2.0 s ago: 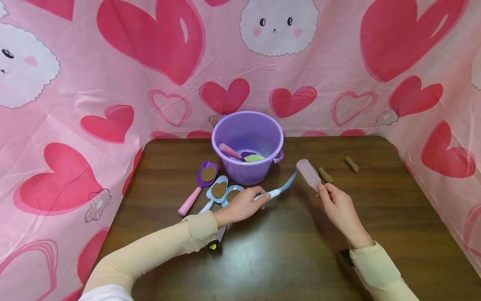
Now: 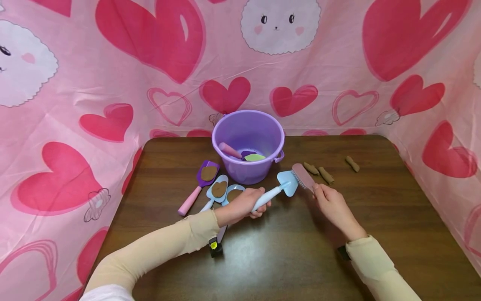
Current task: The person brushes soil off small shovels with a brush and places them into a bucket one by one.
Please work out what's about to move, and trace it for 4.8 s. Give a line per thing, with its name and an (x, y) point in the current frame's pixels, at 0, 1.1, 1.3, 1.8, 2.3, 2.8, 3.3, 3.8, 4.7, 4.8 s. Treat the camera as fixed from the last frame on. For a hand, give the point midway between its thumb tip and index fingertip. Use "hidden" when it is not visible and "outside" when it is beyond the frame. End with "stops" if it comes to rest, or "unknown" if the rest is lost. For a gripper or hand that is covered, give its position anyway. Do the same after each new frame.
pink brush: (306, 179) (303, 182) (310, 179) (301, 183) (305, 180) (314, 180) (313, 182) (315, 183) stops
light blue pointed shovel: (277, 190) (277, 189) (279, 191) (279, 193) (280, 194) (279, 192) (264, 156) (254, 135) (246, 153) (247, 152)
left hand: (268, 199) (269, 198) (270, 199) (270, 202) (271, 202) (268, 200) (252, 166) (241, 139) (239, 149) (238, 149)
right hand: (316, 193) (314, 196) (319, 194) (313, 198) (317, 194) (324, 195) (325, 196) (327, 197) stops

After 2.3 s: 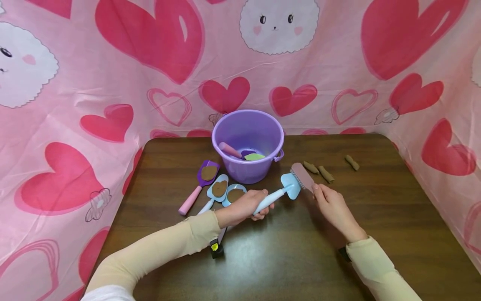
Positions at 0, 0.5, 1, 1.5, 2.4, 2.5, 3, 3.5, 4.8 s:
pink brush: (305, 179) (314, 179) (313, 181) (315, 182) stops
light blue pointed shovel: (280, 193) (279, 190) (264, 155) (253, 134) (246, 152) stops
left hand: (271, 201) (268, 199) (252, 165) (240, 139) (239, 148) (238, 148) (240, 148) (239, 150) (235, 180)
right hand: (317, 193) (324, 193) (325, 195) (327, 196) stops

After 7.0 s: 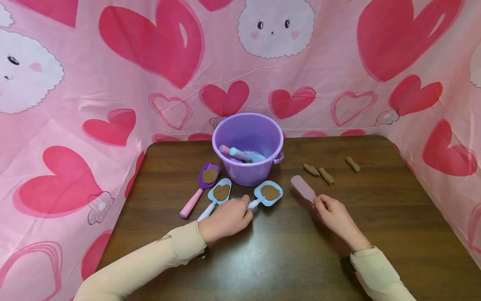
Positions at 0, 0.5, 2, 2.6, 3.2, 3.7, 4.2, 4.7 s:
pink brush: (306, 191) (296, 190) (297, 187) (292, 188) (293, 186) (299, 186) (293, 187) (299, 184)
light blue square shovel: (253, 204) (265, 197) (270, 195) stops
brown clay soil piece: (270, 192) (280, 188) (284, 187) (283, 187) (283, 187) (288, 188) stops
left hand: (248, 211) (260, 204) (266, 204) stops
right hand: (317, 204) (306, 205) (305, 200) (302, 202) (302, 201) (307, 198) (303, 201) (309, 197)

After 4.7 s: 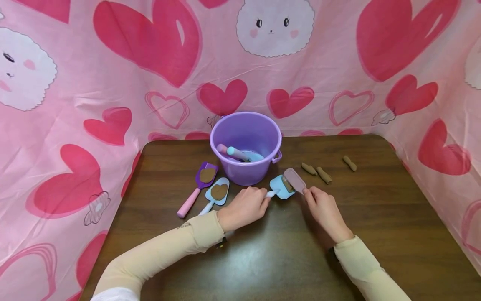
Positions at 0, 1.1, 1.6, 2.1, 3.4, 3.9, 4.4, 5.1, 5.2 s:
pink brush: (298, 183) (306, 178) (289, 188) (287, 191) (307, 176) (307, 177) (291, 185) (289, 186) (294, 182)
right hand: (307, 196) (314, 192) (301, 201) (301, 202) (317, 190) (317, 191) (303, 199) (301, 200) (304, 198)

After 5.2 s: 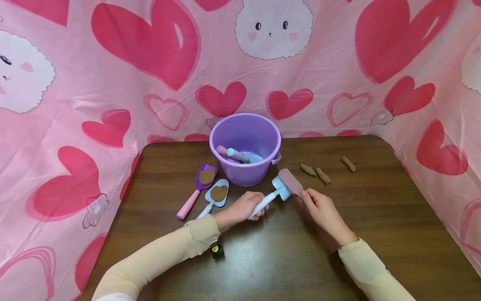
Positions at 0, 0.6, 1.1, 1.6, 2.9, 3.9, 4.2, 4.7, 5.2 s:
pink brush: (293, 184) (300, 181) (302, 183) (294, 187) (313, 183) (317, 184) stops
light blue square shovel: (273, 196) (273, 196) (272, 195) (273, 194) (266, 181) (242, 153) (243, 153) (245, 156) (246, 159)
left hand: (266, 204) (267, 205) (266, 204) (267, 203) (255, 189) (238, 151) (243, 152) (242, 154) (245, 158)
right hand: (304, 199) (310, 198) (312, 199) (308, 204) (324, 198) (328, 200) stops

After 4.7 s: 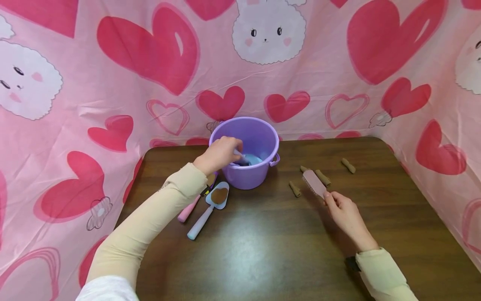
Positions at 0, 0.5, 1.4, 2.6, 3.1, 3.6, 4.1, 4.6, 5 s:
pink brush: (316, 186) (317, 186) (315, 183) (314, 185) (313, 186) (310, 187) (293, 191) (287, 194) (292, 192)
light blue shovel with heart-shaped soil patch: (210, 210) (210, 210) (210, 210) (209, 208) (216, 211) (235, 210) (257, 200) (266, 196) (266, 196)
left hand: (241, 155) (243, 159) (218, 157) (204, 215) (212, 216) (231, 217) (254, 206) (264, 202) (266, 202)
right hand: (328, 201) (329, 201) (326, 199) (326, 201) (325, 201) (322, 201) (304, 206) (298, 209) (302, 206)

